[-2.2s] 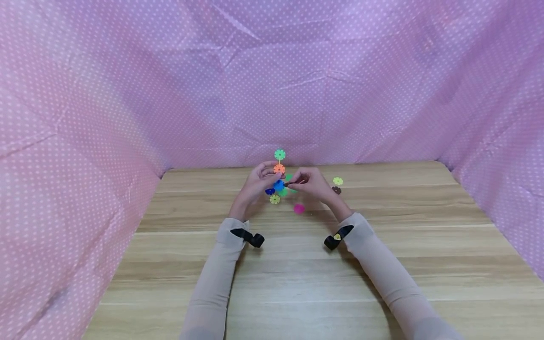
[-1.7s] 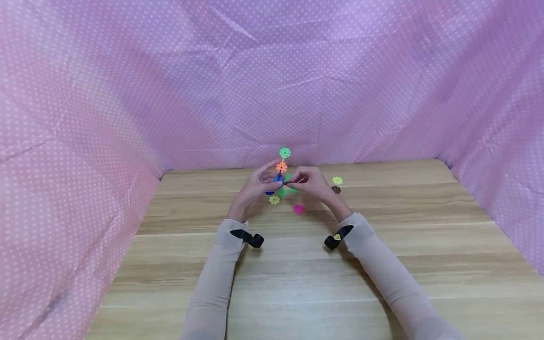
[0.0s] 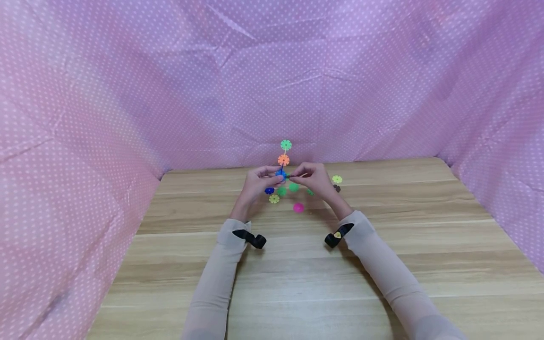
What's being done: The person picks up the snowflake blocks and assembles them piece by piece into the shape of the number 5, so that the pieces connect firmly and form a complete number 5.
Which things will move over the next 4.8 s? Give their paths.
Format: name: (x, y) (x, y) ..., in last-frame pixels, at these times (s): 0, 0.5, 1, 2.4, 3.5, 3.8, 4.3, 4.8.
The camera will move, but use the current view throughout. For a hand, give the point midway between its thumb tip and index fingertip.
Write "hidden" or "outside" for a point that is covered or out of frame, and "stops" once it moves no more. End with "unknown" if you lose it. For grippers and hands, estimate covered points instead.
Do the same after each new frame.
pink snowflake block: (298, 208) (298, 208) (298, 208) (298, 208) (298, 209) (299, 209) (301, 204) (298, 186)
right hand: (290, 178) (289, 178) (289, 177) (293, 189) (295, 211) (297, 211) (299, 205) (297, 184)

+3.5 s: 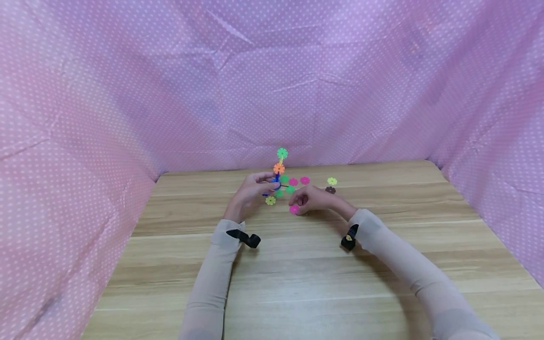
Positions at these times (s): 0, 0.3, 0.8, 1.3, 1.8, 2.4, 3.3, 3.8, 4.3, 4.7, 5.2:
pink snowflake block: (294, 210) (295, 210) (297, 204) (294, 187) (290, 179) stops
right hand: (291, 211) (293, 211) (295, 205) (293, 185) (289, 176) stops

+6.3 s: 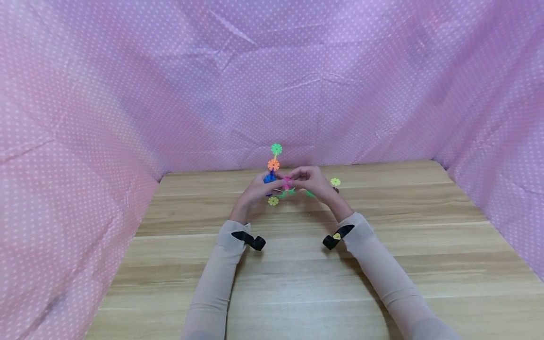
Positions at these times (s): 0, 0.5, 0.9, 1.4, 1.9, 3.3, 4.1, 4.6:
green snowflake block: (309, 194) (309, 194) (309, 194) (309, 194) (310, 194) (309, 190) (297, 179) (293, 180)
right hand: (286, 181) (295, 177) (308, 186) (310, 194) (307, 196) (308, 190) (296, 181) (293, 181)

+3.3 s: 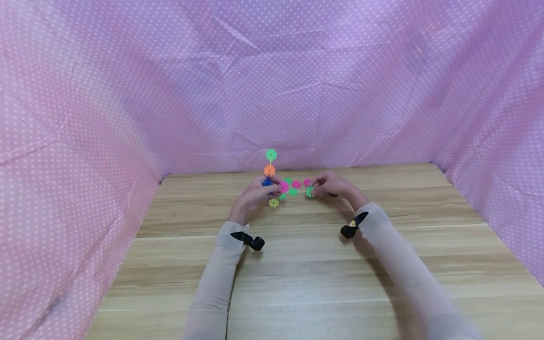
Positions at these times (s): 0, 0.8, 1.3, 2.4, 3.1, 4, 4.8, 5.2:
green snowflake block: (309, 192) (297, 180) (293, 181) stops
right hand: (309, 192) (297, 182) (294, 182) (291, 183) (292, 181) (290, 181) (295, 181) (312, 185)

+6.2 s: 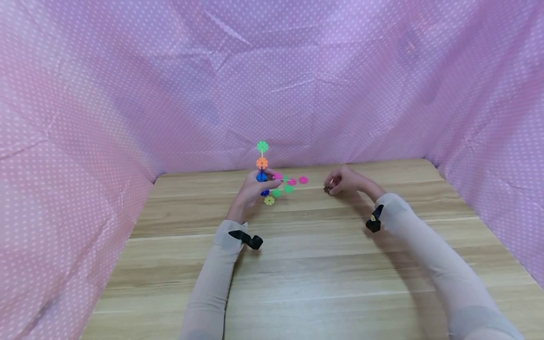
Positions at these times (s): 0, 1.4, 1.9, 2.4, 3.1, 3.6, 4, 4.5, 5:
brown snowflake block: (328, 189) (318, 182) (301, 176) (295, 178) (293, 180) stops
right hand: (328, 190) (318, 182) (301, 175) (295, 177) (293, 178) stops

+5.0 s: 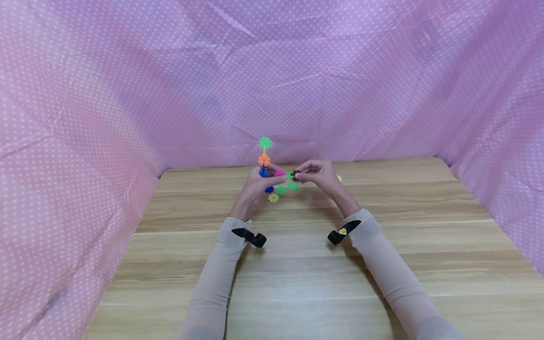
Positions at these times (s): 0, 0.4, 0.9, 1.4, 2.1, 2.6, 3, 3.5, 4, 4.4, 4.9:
multicolored snowflake block assembly: (264, 160) (262, 158) (262, 150) (261, 149) (263, 148) stops
green snowflake block: (287, 176) (287, 175) (285, 170) (282, 172) (278, 175) stops
brown snowflake block: (295, 176) (294, 177) (293, 172) (290, 174) (285, 178) stops
green snowflake block: (293, 186) (293, 186) (293, 186) (293, 186) (293, 186) (293, 186) (293, 186) (293, 186) (295, 191) (300, 196) (301, 187)
right hand: (296, 174) (295, 175) (294, 171) (290, 172) (293, 176) (295, 183) (295, 187) (292, 188) (296, 192) (300, 194) (300, 186)

